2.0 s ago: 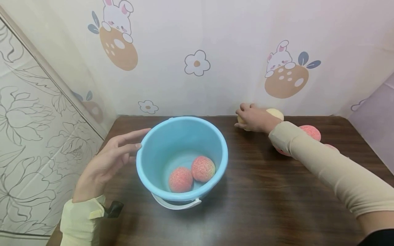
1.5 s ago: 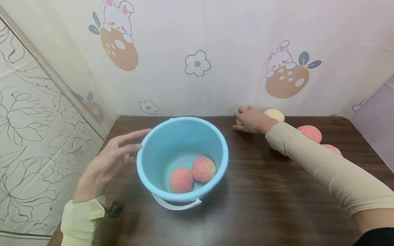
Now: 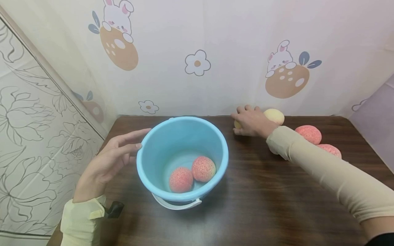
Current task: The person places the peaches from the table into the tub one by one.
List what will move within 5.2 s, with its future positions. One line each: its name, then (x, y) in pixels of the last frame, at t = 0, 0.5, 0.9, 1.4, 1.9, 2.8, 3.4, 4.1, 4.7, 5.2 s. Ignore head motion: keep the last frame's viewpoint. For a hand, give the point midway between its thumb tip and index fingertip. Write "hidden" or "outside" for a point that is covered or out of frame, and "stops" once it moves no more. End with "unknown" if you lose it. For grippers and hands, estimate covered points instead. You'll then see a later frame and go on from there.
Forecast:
yellow peach: (243, 122) (242, 120) (239, 120) (236, 119) (233, 114) (226, 105) (215, 109) (203, 120) (196, 135) (194, 142)
right hand: (239, 124) (238, 121) (235, 122) (231, 121) (228, 116) (219, 108) (208, 114) (199, 126) (194, 141) (193, 152)

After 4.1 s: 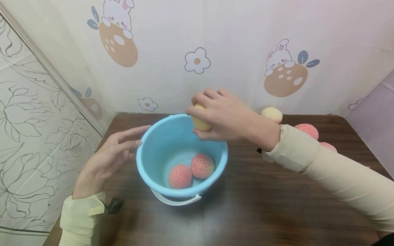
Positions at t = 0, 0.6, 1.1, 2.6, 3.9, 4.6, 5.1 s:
yellow peach: (204, 118) (197, 132) (195, 139) (188, 148) (184, 152) stops
right hand: (199, 124) (194, 138) (192, 150) (189, 156) (194, 149) (198, 134) (217, 123)

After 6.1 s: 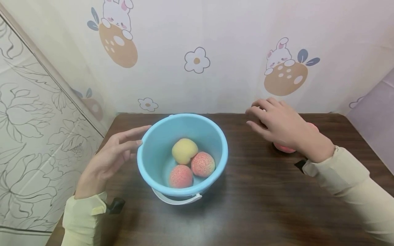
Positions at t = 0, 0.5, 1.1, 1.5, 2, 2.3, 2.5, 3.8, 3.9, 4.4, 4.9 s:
pink and pale green peach: (286, 143) (286, 143) (286, 143) (286, 143) (285, 142) (285, 141) (284, 142) (276, 141) (276, 141) (270, 138) (262, 133)
right hand: (254, 120) (269, 126) (282, 129) (282, 133) (283, 134) (282, 134) (281, 136) (273, 138) (272, 137) (266, 135) (257, 130)

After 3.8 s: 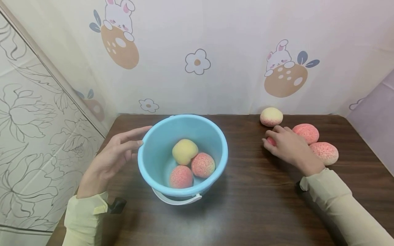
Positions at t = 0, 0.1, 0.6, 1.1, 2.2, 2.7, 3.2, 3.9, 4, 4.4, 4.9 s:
pink and pale green peach: (276, 142) (275, 141) (270, 138) (262, 134) (241, 122) (227, 123) (214, 132) (202, 149) (201, 152) (200, 157) (199, 171)
right hand: (273, 139) (272, 139) (266, 136) (257, 131) (235, 121) (221, 122) (208, 133) (196, 153) (197, 157) (196, 163) (196, 165)

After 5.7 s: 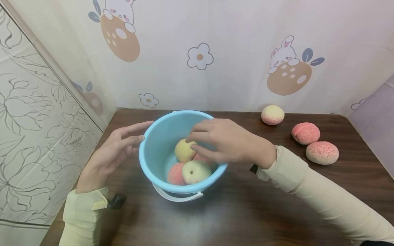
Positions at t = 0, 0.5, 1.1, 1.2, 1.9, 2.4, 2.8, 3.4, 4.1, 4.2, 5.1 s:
right hand: (197, 148) (205, 131) (223, 116) (225, 116) (248, 109) (263, 109) (271, 111) (273, 108) (272, 110) (272, 110) (269, 112)

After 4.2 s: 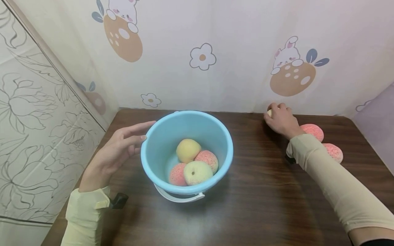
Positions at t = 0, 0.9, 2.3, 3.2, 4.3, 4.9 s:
cream peach with pink blush: (276, 115) (273, 118) (254, 116) (245, 113) (222, 114) (210, 124)
right hand: (275, 111) (272, 113) (250, 114) (238, 111) (217, 113) (206, 126)

